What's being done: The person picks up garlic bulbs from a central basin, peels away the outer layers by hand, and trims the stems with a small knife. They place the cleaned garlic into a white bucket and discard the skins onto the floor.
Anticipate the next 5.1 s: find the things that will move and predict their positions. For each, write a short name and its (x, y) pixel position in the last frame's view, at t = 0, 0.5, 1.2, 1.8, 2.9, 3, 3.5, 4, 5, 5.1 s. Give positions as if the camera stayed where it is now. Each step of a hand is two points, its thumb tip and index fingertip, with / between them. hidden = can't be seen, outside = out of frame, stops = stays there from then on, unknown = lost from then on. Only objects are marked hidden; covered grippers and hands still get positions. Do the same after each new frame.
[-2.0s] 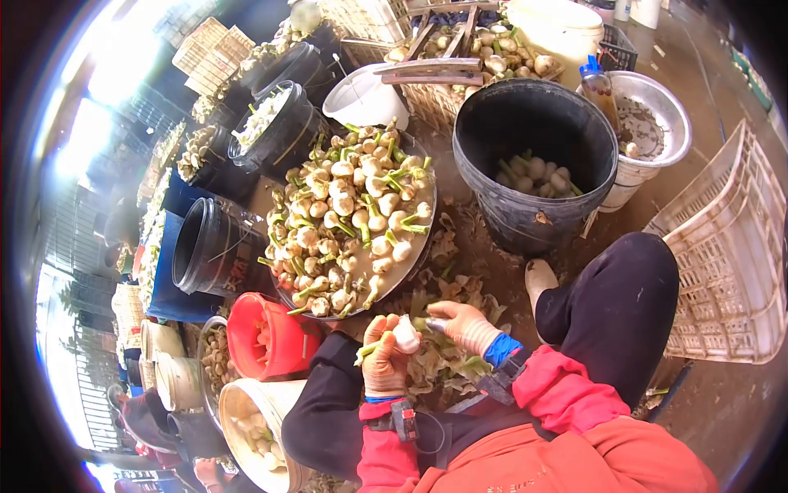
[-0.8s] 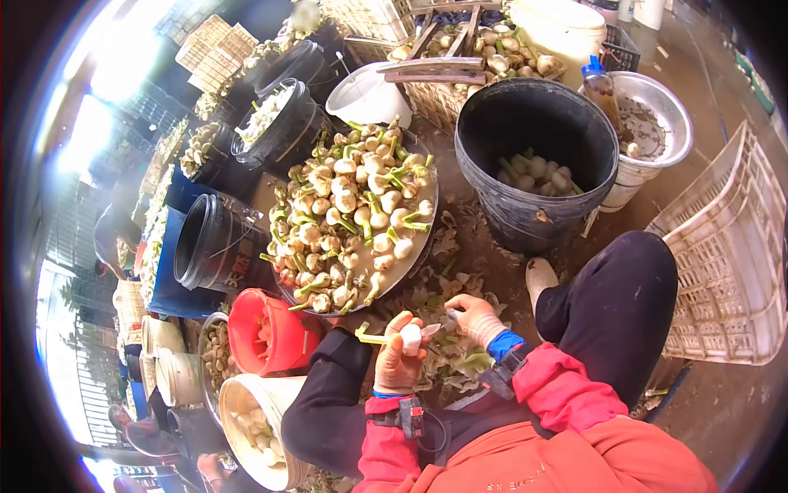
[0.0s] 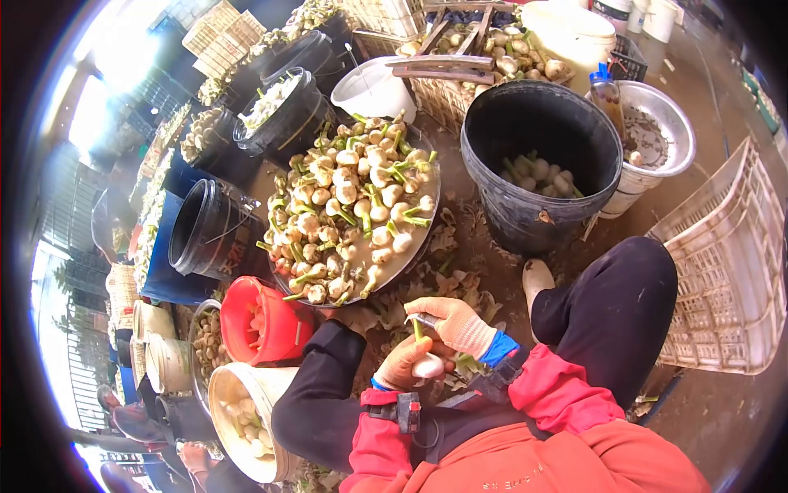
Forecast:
small knife: (425, 319) (453, 303) (437, 319) (423, 307) (432, 312) (430, 310) (433, 310) (434, 313) (438, 308) (452, 292)
garlic bulb with green stem: (426, 364) (405, 341) (217, 395) hidden hidden hidden hidden hidden hidden hidden
garlic bulb with green stem: (374, 274) (374, 274) (374, 274) (384, 280) (418, 325) (418, 323) (408, 322) (419, 325) (410, 330) (406, 334)
left hand: (429, 346)/(450, 348) (382, 323)/(412, 318) (225, 417)/(223, 370) (378, 291)/(373, 283) (407, 331)/(409, 311) (404, 330)/(408, 311) (382, 320)/(408, 309) (441, 334)/(408, 303) (391, 321)/(398, 317) (392, 324)/(397, 321)
right hand: (420, 321)/(408, 312) (458, 303)/(454, 296) (439, 328)/(434, 320) (420, 303)/(422, 273) (426, 312)/(419, 299) (426, 309)/(416, 298) (426, 311)/(420, 296) (427, 311)/(420, 302) (432, 301)/(425, 294) (449, 284)/(443, 279)

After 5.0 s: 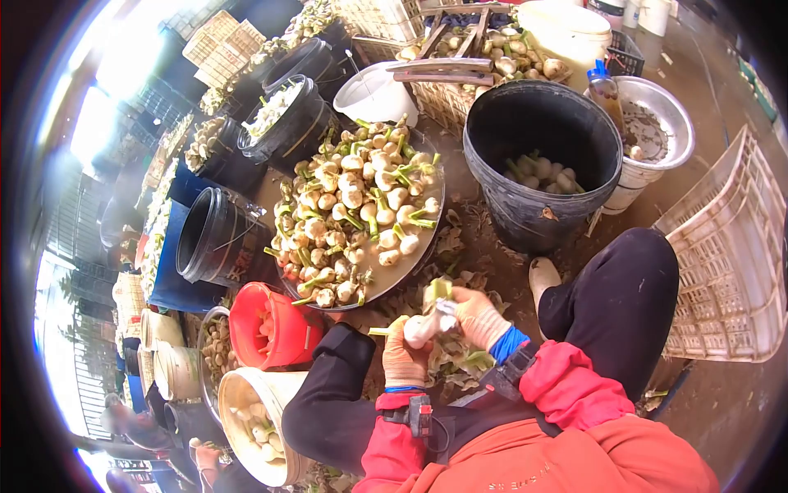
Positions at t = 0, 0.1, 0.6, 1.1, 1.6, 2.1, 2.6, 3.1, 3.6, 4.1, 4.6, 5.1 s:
small knife: (446, 307) (459, 291) (426, 329) (434, 328) (452, 310) (445, 303) (466, 271) (437, 349) (425, 324) (436, 309) stops
garlic bulb with green stem: (419, 330) (415, 334) (412, 330) (416, 332) (432, 333) (431, 324) (401, 327) (235, 391) hidden hidden hidden hidden
garlic bulb with green stem: (389, 258) (389, 258) (389, 258) (389, 258) (389, 258) (389, 258) (389, 258) (389, 258) (398, 250) (419, 317) (426, 324) (422, 323)
left hand: (400, 321)/(406, 318) (401, 325)/(406, 321) (410, 323)/(400, 324) (414, 324)/(404, 325) (415, 332)/(418, 321) (419, 323)/(423, 319) (391, 324)/(404, 313) (235, 376)/(250, 326) (397, 250)/(392, 245) (423, 321)/(414, 301) (419, 326)/(410, 310) (436, 329)/(405, 302)
right hand: (440, 301)/(432, 294) (456, 283)/(450, 278) (422, 332)/(418, 306) (434, 325)/(427, 298) (455, 308)/(446, 287) (438, 304)/(435, 288) (466, 265)/(460, 248) (440, 348)/(423, 339) (437, 333)/(431, 325) (429, 307)/(425, 293) (436, 312)/(428, 303) (430, 311)/(427, 301)

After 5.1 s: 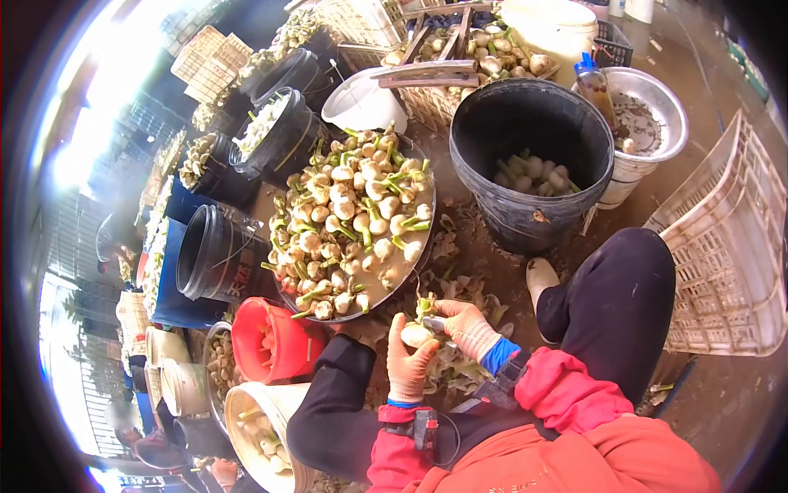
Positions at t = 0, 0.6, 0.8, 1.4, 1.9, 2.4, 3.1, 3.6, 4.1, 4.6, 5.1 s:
small knife: (433, 323) (433, 331) (442, 321) (429, 325) (455, 304) (432, 331) (431, 324) (433, 332) (426, 324) (428, 317) (421, 328)
garlic bulb with green stem: (416, 334) (408, 336) (412, 338) (414, 337) (442, 348) (417, 349) (408, 345) (377, 350) (408, 336) (338, 351) (401, 332)
left hand: (430, 339)/(399, 313) (419, 336)/(405, 325) (416, 347)/(411, 323) (427, 340)/(409, 323) (441, 371)/(435, 322) (426, 346)/(405, 320) (396, 334)/(395, 329) (356, 338)/(373, 330) (399, 343)/(393, 328) (326, 362)/(323, 341) (413, 341)/(400, 331)
right hand: (424, 321)/(421, 310) (429, 326)/(421, 315) (439, 308)/(434, 300) (431, 328)/(421, 307) (454, 303)/(450, 294) (429, 332)/(417, 316) (428, 321)/(419, 301) (430, 335)/(420, 314) (424, 323)/(414, 306) (428, 325)/(416, 303) (422, 326)/(411, 308)

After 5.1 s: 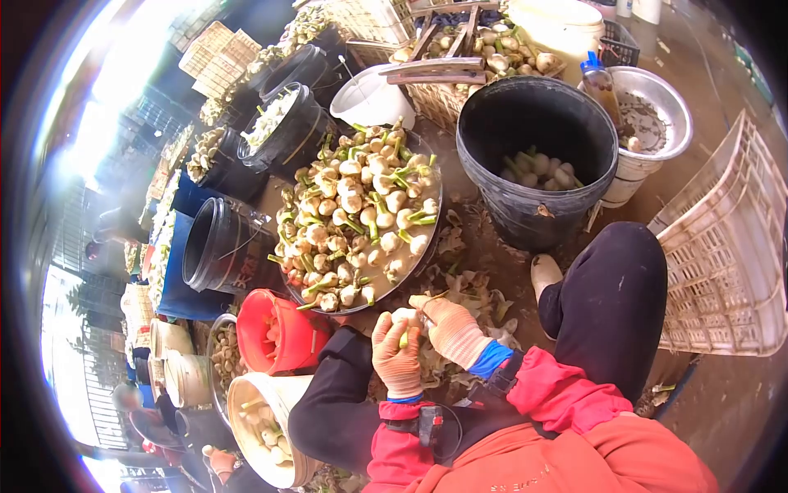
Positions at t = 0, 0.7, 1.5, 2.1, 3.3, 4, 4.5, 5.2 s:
small knife: (425, 319) (445, 326) (431, 317) (428, 316) (422, 327) (481, 272) (429, 323) (436, 328)
garlic bulb with green stem: (405, 323) (295, 352) hidden hidden hidden hidden hidden hidden
garlic bulb with green stem: hidden hidden (385, 286) (418, 327) (399, 333) (403, 336) (418, 333) (277, 322)
left hand: (417, 332)/(405, 322) (293, 368)/(296, 340) (378, 295)/(373, 290) (432, 334)/(406, 309) (370, 327)/(380, 319) (392, 333)/(395, 320) (428, 337)/(410, 321) (264, 344)/(276, 320)
right hand: (426, 318)/(416, 300) (453, 332)/(440, 319) (424, 320)/(422, 288) (423, 315)/(417, 296) (417, 329)/(409, 317) (482, 266)/(479, 259) (431, 322)/(416, 303) (432, 331)/(424, 318)

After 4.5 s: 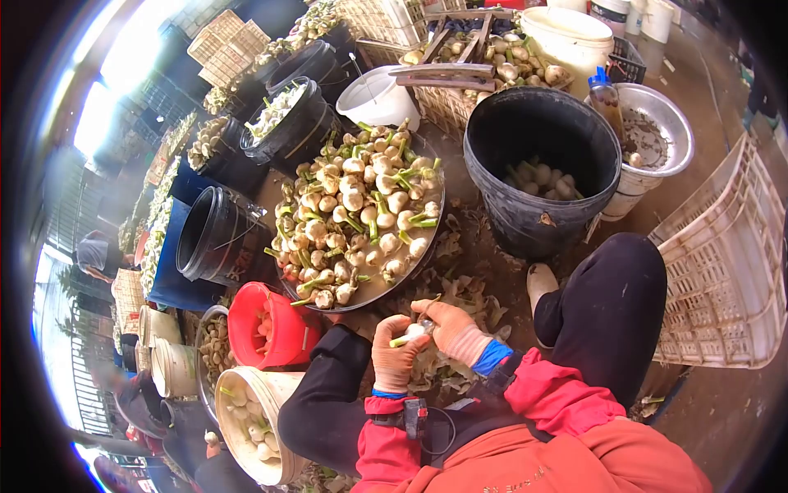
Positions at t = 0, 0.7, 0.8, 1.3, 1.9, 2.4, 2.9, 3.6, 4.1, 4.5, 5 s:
small knife: (427, 324) (433, 330) (424, 339) (432, 336) (435, 334) (427, 327) (431, 312) (427, 317) (434, 312) (437, 310) (439, 308)
garlic bulb with green stem: (415, 334) (271, 316) (234, 311) hidden hidden hidden hidden hidden hidden hidden hidden
garlic bulb with long green stem: hidden hidden hidden hidden hidden (339, 242) (418, 325) (412, 326) (407, 330) (412, 324) (417, 335)
left hand: (425, 339)/(407, 322) (258, 337)/(271, 314) (241, 311)/(255, 293) (363, 287)/(353, 286) (379, 247)/(353, 251) (340, 245)/(329, 233) (439, 335)/(413, 310) (385, 322)/(423, 320) (371, 321)/(399, 320) (406, 331)/(400, 310) (397, 345)/(417, 309)
right hand: (429, 324)/(415, 304) (428, 333)/(422, 320) (443, 349)/(417, 339) (437, 339)/(420, 326) (437, 337)/(426, 325) (421, 328)/(421, 319) (425, 312)/(419, 296) (420, 322)/(414, 309) (428, 312)/(422, 296) (431, 307)/(424, 294) (439, 314)/(434, 299)

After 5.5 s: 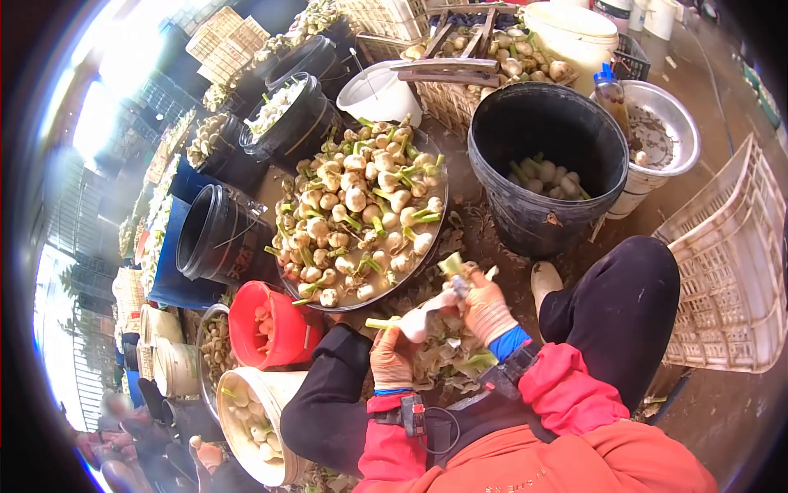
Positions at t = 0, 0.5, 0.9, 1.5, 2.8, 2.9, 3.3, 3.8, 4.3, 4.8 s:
small knife: (461, 286) (427, 334) (410, 304) hidden (429, 341) (425, 338) (462, 309) (437, 332) (437, 323) hidden
garlic bulb with long green stem: (414, 325) (408, 321) (402, 304) (466, 261) hidden hidden hidden hidden hidden hidden
unpeeled garlic bulb: hidden hidden hidden hidden hidden hidden hidden hidden (411, 249) (429, 310)
left hand: (392, 326)/(397, 317) (387, 326)/(398, 324) (362, 331)/(369, 336) (461, 358)/(453, 361) (183, 434)/(186, 430) (179, 440)/(180, 431) (452, 383)/(440, 361) (395, 270)/(385, 260) (410, 267)/(399, 257) (424, 303)/(425, 300)
right hand: (459, 281)/(455, 265) (433, 337)/(422, 298) (407, 292)/(401, 277) (454, 312)/(444, 301) (429, 343)/(417, 328) (426, 340)/(414, 325) (467, 314)/(456, 299) (430, 330)/(429, 320) (433, 323)/(432, 320) (432, 292)/(424, 298)

